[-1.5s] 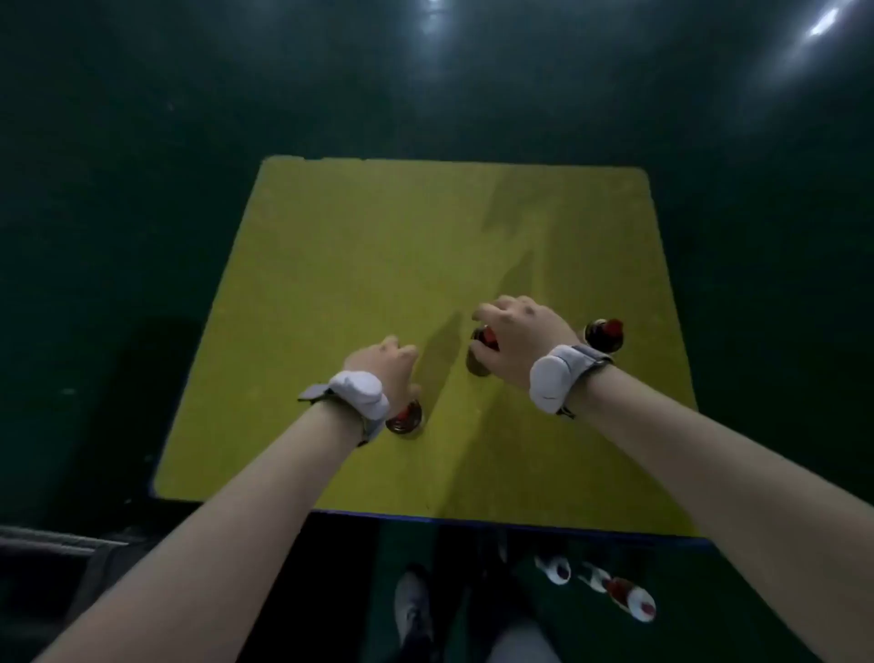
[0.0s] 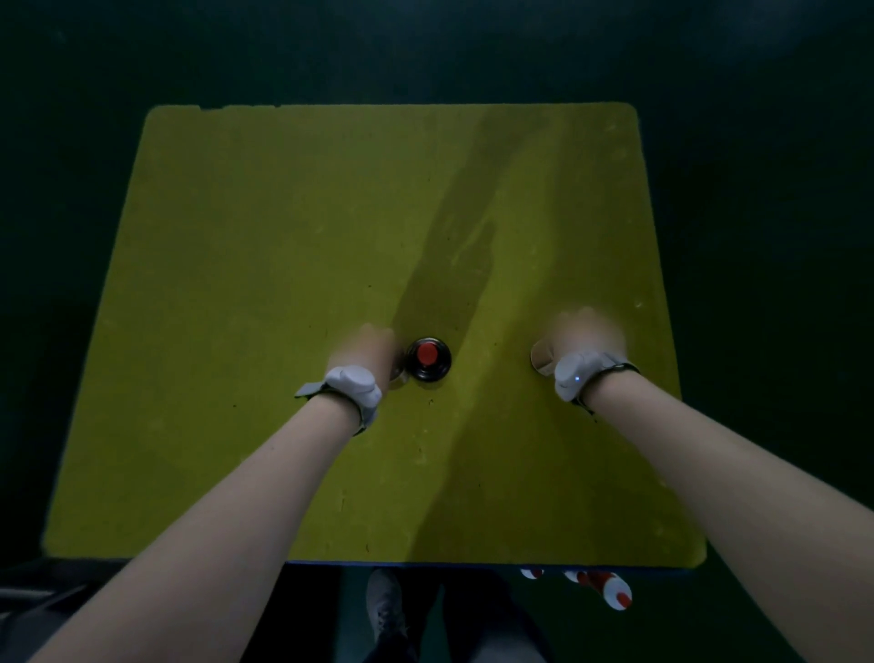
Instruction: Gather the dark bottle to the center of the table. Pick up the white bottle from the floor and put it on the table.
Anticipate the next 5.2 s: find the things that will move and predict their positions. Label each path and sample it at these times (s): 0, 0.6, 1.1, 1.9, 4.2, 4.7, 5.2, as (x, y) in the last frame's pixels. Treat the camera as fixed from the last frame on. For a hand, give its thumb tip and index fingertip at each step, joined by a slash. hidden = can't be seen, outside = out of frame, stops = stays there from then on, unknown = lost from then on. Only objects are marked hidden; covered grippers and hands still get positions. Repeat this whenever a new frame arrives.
dark bottle with white label: (546, 357) (497, 358) (466, 365) (477, 374) stops
white bottle with orange label: (531, 573) (531, 573) (531, 573) (531, 573) (544, 597) (543, 646) (407, 512)
slim white bottle with red cap: (576, 575) (576, 575) (576, 575) (576, 575) (580, 601) (580, 647) (454, 491)
left hand: (376, 356)/(378, 347) (375, 370)/(372, 352) (379, 391)/(373, 364) (492, 591)/(486, 558) (538, 606)/(532, 585) outside/(536, 650) (412, 527)/(393, 505)
right hand: (564, 344)/(571, 329) (511, 361)/(520, 340) (480, 350)/(480, 349) (569, 581)/(579, 558) (592, 612)/(592, 599) outside/(602, 659) (463, 494)/(469, 489)

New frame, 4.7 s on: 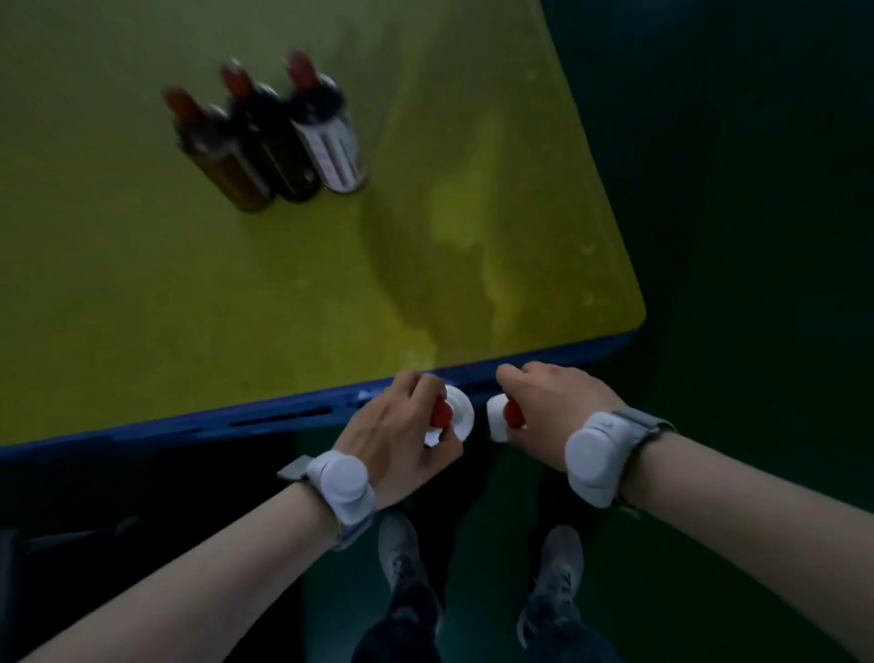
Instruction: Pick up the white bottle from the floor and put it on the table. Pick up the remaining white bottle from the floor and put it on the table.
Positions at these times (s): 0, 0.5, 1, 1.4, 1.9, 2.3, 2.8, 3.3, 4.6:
white bottle with orange label: (451, 416) (224, 244) (229, 197) (229, 186) stops
slim white bottle with red cap: (501, 417) (295, 227) (278, 197) (285, 186) stops
white bottle with orange label: (588, 457) (588, 457) (588, 457) (588, 457) (588, 457) (588, 457) (580, 453) (587, 461) (370, 210)
left hand: (448, 428)/(433, 408) (206, 228)/(177, 208) (200, 156)/(175, 144) (228, 174)/(198, 124) (497, 303)/(494, 281) (637, 407)/(627, 399) (543, 445)/(538, 430) (534, 438)/(528, 432) (292, 254)/(282, 226)
right hand: (504, 414)/(514, 395) (281, 191)/(281, 175) (245, 140)/(247, 134) (272, 154)/(273, 132) (494, 296)/(510, 281) (635, 408)/(647, 405) (601, 489)/(597, 463) (605, 494)/(602, 468) (315, 172)/(331, 143)

